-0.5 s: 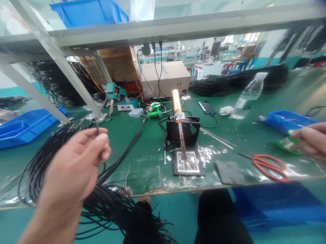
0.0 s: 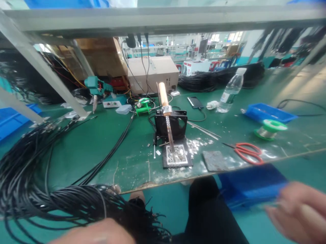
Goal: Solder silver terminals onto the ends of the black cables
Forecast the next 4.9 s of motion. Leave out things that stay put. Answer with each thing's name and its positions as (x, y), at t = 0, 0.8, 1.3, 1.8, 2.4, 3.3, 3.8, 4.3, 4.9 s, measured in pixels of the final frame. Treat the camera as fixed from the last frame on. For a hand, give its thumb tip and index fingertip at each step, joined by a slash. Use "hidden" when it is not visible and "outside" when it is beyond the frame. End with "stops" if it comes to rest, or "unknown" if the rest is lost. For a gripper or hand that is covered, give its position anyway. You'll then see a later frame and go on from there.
black cable with silver terminal: (120, 186) (176, 223) (182, 220) (182, 219) (174, 226) (182, 225) (181, 227) stops
thin silver solder wire strand: hidden (190, 207) (192, 205) (191, 203) (201, 203) (200, 215) (200, 205) (197, 202) (197, 202)

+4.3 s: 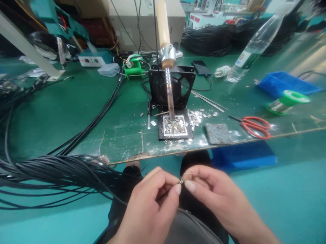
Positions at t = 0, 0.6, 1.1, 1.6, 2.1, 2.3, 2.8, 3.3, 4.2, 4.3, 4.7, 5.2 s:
black cable with silver terminal: (169, 190) (169, 192) (168, 191) (168, 191) (168, 191) (167, 191) (167, 191) (168, 180) (168, 150) (168, 150) (168, 146) (167, 146)
thin silver solder wire strand: (194, 174) (193, 175) (191, 173) (189, 172) (188, 171) (188, 171) (187, 171) (187, 167) (184, 161) (184, 160) (182, 158) (182, 157)
left hand: (177, 185)/(180, 196) (177, 185)/(179, 198) (176, 184)/(180, 197) (176, 185)/(180, 197) (175, 184)/(180, 195) (175, 185)/(181, 196) (175, 186)/(179, 197) (175, 172)/(177, 183) (177, 143)/(176, 152) (176, 142)/(175, 150) (176, 140)/(174, 148) (175, 139)/(174, 146)
right hand: (183, 180)/(186, 189) (181, 182)/(183, 187) (181, 180)/(183, 185) (180, 178)/(182, 186) (181, 177)/(182, 186) (182, 178)/(183, 187) (179, 176)/(181, 185) (181, 167)/(178, 172) (180, 163)/(176, 144) (179, 161)/(175, 143) (177, 159)/(174, 138) (177, 157)/(174, 138)

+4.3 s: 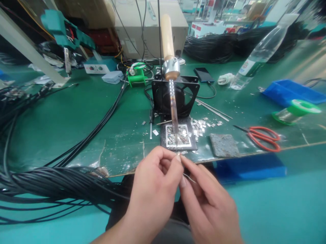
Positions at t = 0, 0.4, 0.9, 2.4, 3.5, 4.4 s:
black cable with silver terminal: (172, 165) (171, 160) (171, 160) (170, 163) (171, 188) (170, 191)
thin silver solder wire strand: (189, 178) (188, 175) (188, 174) (187, 179) (192, 193) (190, 193)
left hand: (180, 156)/(180, 165) (180, 154)/(178, 162) (179, 152)/(178, 160) (178, 157)/(178, 165) (178, 182)/(180, 193) (171, 181)/(174, 199)
right hand: (184, 178)/(180, 157) (182, 175)/(179, 153) (182, 174)/(178, 152) (184, 179)/(177, 158) (189, 187)/(181, 179) (181, 191)/(173, 193)

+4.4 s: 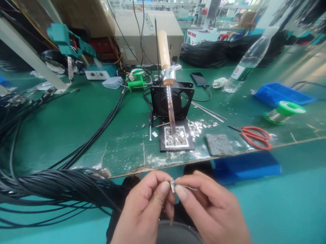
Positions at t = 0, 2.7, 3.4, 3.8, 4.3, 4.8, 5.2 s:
black cable with silver terminal: (170, 188) (155, 180) stops
orange-handled scissors: (253, 136) (197, 211) (185, 197) (185, 197) (183, 194) stops
thin silver solder wire strand: (188, 188) hidden (176, 197) (175, 197) (174, 194) stops
left hand: (170, 178)/(174, 195) (160, 175)/(165, 184) stops
right hand: (180, 187)/(173, 189) (179, 212)/(191, 219) (167, 190)/(181, 204) (166, 190)/(180, 204) (167, 193)/(181, 202) (168, 190)/(181, 200) (164, 187)/(177, 200)

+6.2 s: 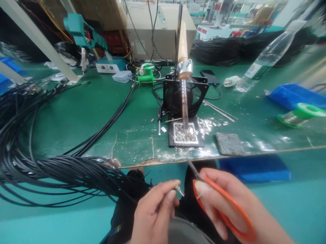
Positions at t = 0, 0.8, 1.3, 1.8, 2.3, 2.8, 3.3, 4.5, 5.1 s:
black cable with silver terminal: (168, 192) (172, 196) (171, 197) (170, 195) (170, 196) (178, 200) (182, 198) (179, 197) (179, 199)
orange-handled scissors: (219, 198) (216, 210) (212, 212) (207, 216) (221, 201) (216, 201) (215, 199) (220, 211) (211, 211)
thin silver solder wire strand: (199, 197) (201, 218) (198, 220) (196, 223) (207, 207) (203, 204) (202, 201) (208, 215) (203, 216)
left hand: (173, 192)/(181, 185) (179, 193)/(185, 198) (177, 193)/(184, 199) (177, 192)/(183, 197) (178, 194)/(181, 198) (179, 200)/(185, 201) (177, 202)/(194, 198) (185, 195)/(189, 206) (186, 197)/(189, 211)
right hand: (188, 185)/(200, 202) (189, 197)/(192, 187) (191, 201)/(190, 189) (190, 203)/(190, 193) (198, 190)/(198, 185) (193, 191)/(200, 194) (193, 188)/(200, 190) (196, 197)/(201, 194) (195, 198)/(197, 197)

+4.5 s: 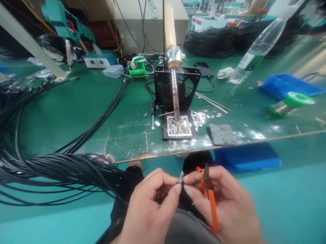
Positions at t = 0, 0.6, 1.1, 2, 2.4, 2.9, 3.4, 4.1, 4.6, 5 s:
black cable with silver terminal: (171, 187) (172, 189) (172, 192) (173, 195) (170, 188) (168, 190) (169, 190) (167, 189) (164, 193) (164, 192)
orange-handled scissors: (209, 197) (202, 198) (198, 199) (222, 197) (209, 201) (205, 203) (205, 204) (212, 215) (215, 221) (218, 220)
thin silver solder wire strand: (198, 201) (194, 203) hidden hidden hidden hidden hidden (217, 209) (215, 210) (215, 207)
left hand: (178, 185)/(181, 195) (178, 187)/(182, 199) (180, 191)/(181, 201) (183, 194)/(181, 204) (179, 186)/(174, 198) (178, 190)/(175, 201) (178, 188)/(177, 199) (177, 187)/(181, 196) (177, 194)/(186, 191) (174, 192)/(187, 193)
right hand: (187, 185)/(192, 183) (187, 188)/(188, 186) (189, 193)/(190, 193) (208, 197)/(214, 194) (197, 196)/(204, 197) (196, 199)/(203, 203) (196, 199)/(201, 203) (193, 217)/(204, 218) (194, 231)/(209, 223) (195, 231)/(210, 220)

